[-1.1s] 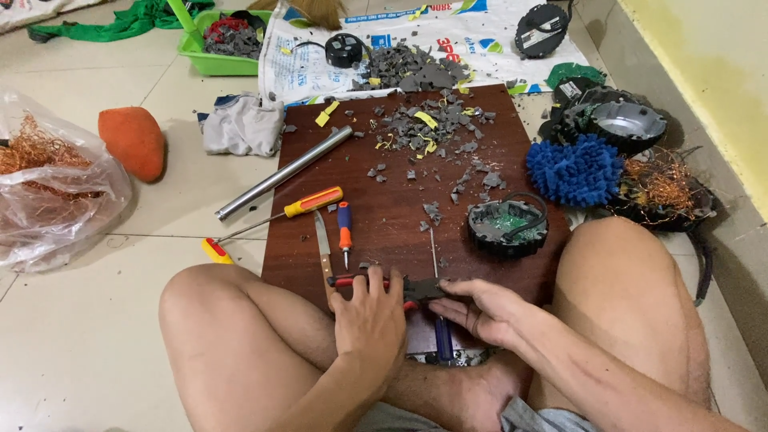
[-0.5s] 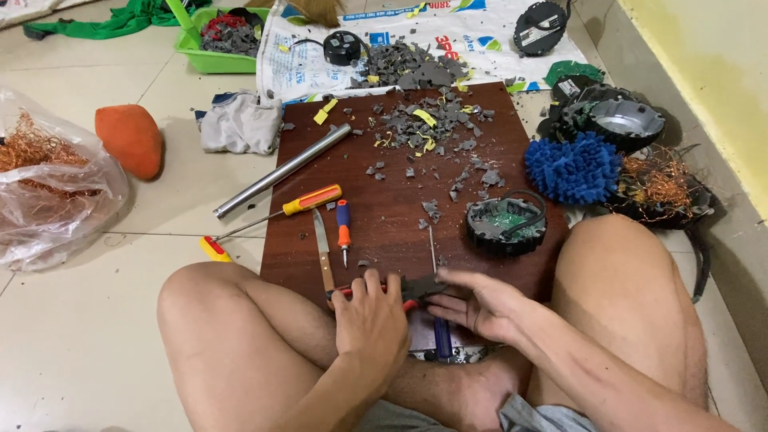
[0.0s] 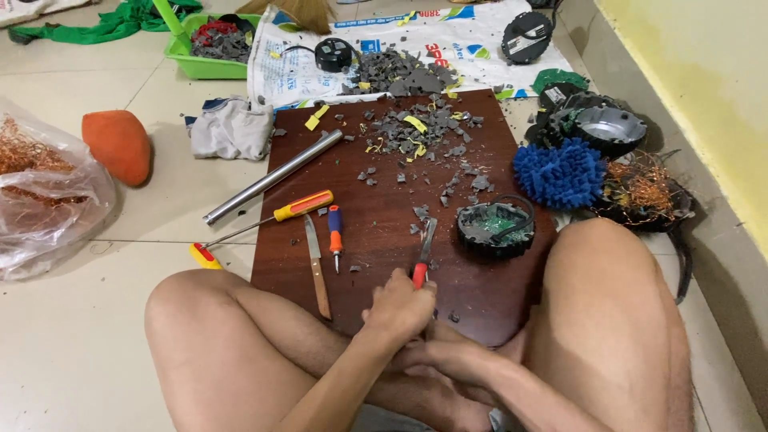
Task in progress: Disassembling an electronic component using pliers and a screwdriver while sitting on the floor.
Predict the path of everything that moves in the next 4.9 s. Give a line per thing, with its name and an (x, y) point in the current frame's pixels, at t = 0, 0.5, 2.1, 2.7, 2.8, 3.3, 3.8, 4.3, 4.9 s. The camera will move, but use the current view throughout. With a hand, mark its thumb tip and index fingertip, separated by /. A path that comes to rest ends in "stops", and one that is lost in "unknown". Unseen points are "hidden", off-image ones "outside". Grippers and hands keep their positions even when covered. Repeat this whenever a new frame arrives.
red-and-black handled pliers: (421, 266) (427, 270) (439, 272) (413, 281) (413, 281) (428, 280) (449, 267) (441, 286) (412, 294)
blue-handled screwdriver: (427, 284) (425, 264) (420, 287) (428, 296) stops
small dark component fragment: hidden hidden hidden (465, 283) (464, 284) (467, 255) (465, 220) (459, 248) (458, 288)
left hand: (429, 283)/(413, 289) (429, 304)/(424, 297) (435, 289)/(424, 274) (416, 283)/(418, 279) (418, 285)/(418, 278) (418, 291)/(414, 279) (452, 286)/(436, 275) (436, 306)/(423, 299) (416, 294)/(414, 287)
right hand: (389, 364)/(369, 317) (401, 345)/(399, 344) (436, 332)/(428, 317) (463, 272)/(464, 278) (462, 275)/(464, 281) (482, 291)/(466, 281) (402, 335)/(400, 310) (404, 357)/(405, 347) (451, 275)/(448, 293)

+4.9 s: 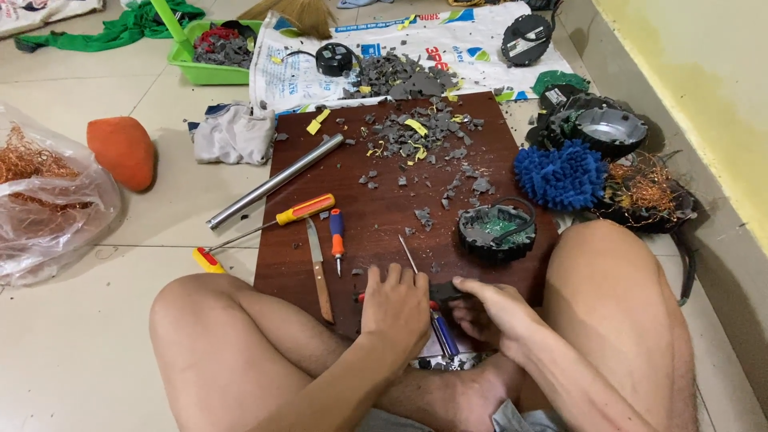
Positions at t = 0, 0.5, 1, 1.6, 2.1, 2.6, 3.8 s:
red-and-black handled pliers: (414, 298) (416, 298) (365, 269) (368, 263) stops
small dark component fragment: (460, 292) (468, 303) (463, 287) (444, 280) (449, 277) (444, 265) (447, 272)
left hand: (418, 297)/(416, 290) (411, 311)/(413, 287) (422, 261)/(406, 252) (440, 282)/(440, 280) (445, 276)/(448, 285) (438, 263)/(440, 273) (436, 275)/(435, 294)
right hand: (453, 278)/(450, 296) (456, 284)/(464, 302) (445, 284)/(453, 296) (439, 290)/(442, 289) (458, 274)/(447, 287) (452, 268)/(459, 278) (447, 280)/(450, 291)

